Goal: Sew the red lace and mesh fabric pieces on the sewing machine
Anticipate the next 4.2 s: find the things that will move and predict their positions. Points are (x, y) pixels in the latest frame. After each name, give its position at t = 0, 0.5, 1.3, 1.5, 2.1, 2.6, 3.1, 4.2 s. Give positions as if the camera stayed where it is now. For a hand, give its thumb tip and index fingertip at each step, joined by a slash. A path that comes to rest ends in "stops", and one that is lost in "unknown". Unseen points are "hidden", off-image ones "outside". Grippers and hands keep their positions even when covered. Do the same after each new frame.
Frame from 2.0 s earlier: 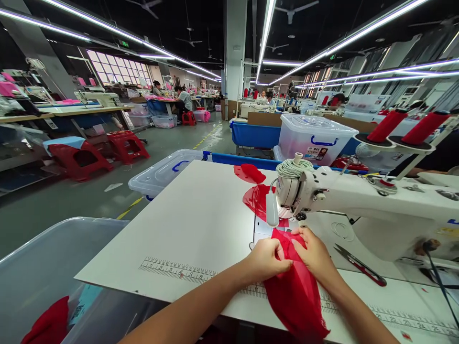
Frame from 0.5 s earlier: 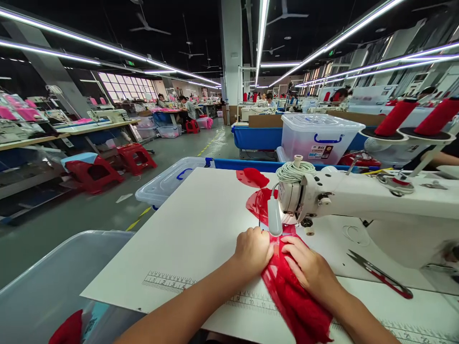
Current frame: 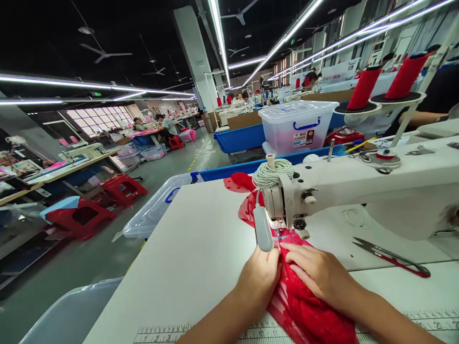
left hand: (273, 259)/(281, 262) (273, 255)/(280, 252) (270, 252)/(279, 251) (270, 253)/(279, 251) (267, 253)/(277, 254) (282, 271)/(281, 276) (309, 313)/(290, 259) (305, 300)/(287, 268)
right hand: (296, 262)/(285, 263) (300, 261)/(288, 258) (298, 256)/(289, 259) (298, 254)/(289, 258) (298, 253)/(288, 254) (310, 264)/(290, 261) (314, 264)/(293, 260) (304, 258)/(290, 257)

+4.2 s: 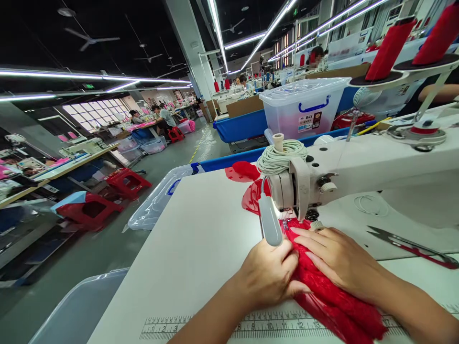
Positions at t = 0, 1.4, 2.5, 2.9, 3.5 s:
red lace and mesh fabric piece: (324, 287) (322, 282) (320, 276) (318, 272) (317, 268)
left hand: (318, 296)/(295, 260) (324, 301)/(297, 247) (318, 287)/(296, 251) (322, 297)/(297, 246) (318, 283)/(294, 239)
right hand: (314, 249)/(298, 249) (321, 246)/(303, 252) (314, 248)/(304, 252) (318, 242)/(307, 251) (313, 237)/(300, 243)

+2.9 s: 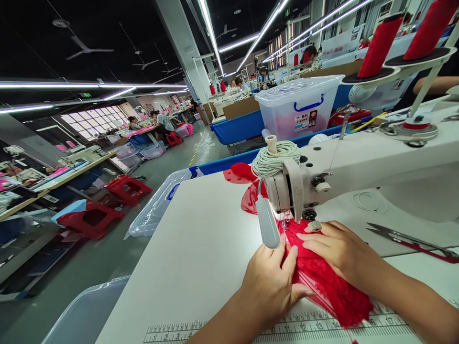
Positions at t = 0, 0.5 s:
left hand: (323, 300)/(297, 247) (319, 284)/(294, 240)
right hand: (318, 242)/(307, 252) (313, 237)/(300, 244)

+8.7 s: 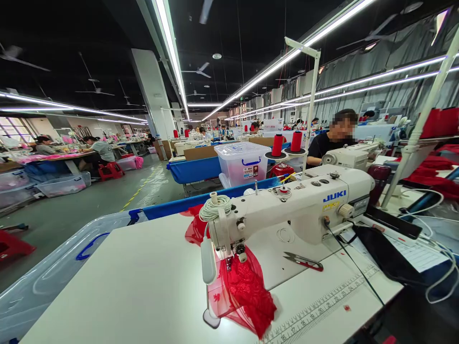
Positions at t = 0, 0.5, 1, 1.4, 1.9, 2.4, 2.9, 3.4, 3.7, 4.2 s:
red lace and mesh fabric piece: (241, 289) (241, 289) (241, 289) (246, 289) (250, 294) (249, 294) (245, 295) (238, 268) stops

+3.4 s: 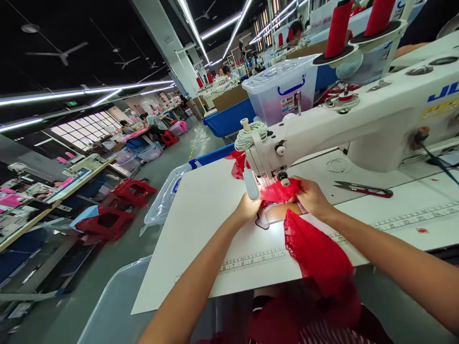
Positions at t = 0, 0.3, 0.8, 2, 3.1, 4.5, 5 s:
red lace and mesh fabric piece: (278, 194) (279, 194) (278, 194) (290, 215) stops
left hand: (266, 196)/(264, 201) (271, 204)/(270, 201) (275, 200)/(269, 201) (270, 209)/(275, 205) (267, 211)/(274, 202) (266, 210)/(273, 201) (268, 210)/(275, 205)
right hand: (290, 188)/(285, 189) (292, 185)/(287, 187) (288, 184)/(286, 187) (297, 206)/(291, 211) (296, 208)/(291, 209) (299, 204)/(286, 205) (296, 199)/(292, 207)

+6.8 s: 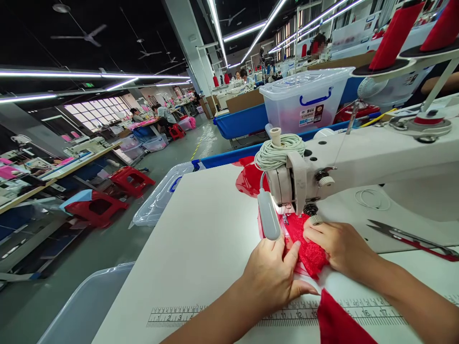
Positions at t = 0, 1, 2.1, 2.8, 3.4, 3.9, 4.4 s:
red lace and mesh fabric piece: (303, 247) (300, 244) (296, 231) (297, 232) (299, 240) (298, 234) (297, 235)
left hand: (329, 301)/(297, 246) (322, 287)/(294, 238) (290, 235)/(291, 237) (293, 238)/(294, 245) (280, 246)/(289, 249) (287, 240)/(284, 251) (291, 242)/(281, 251)
right hand: (323, 240)/(318, 249) (321, 240)/(315, 247) (307, 233)/(303, 236) (307, 233)/(302, 235) (319, 239)/(303, 235) (309, 239)/(298, 239) (309, 241)/(302, 244)

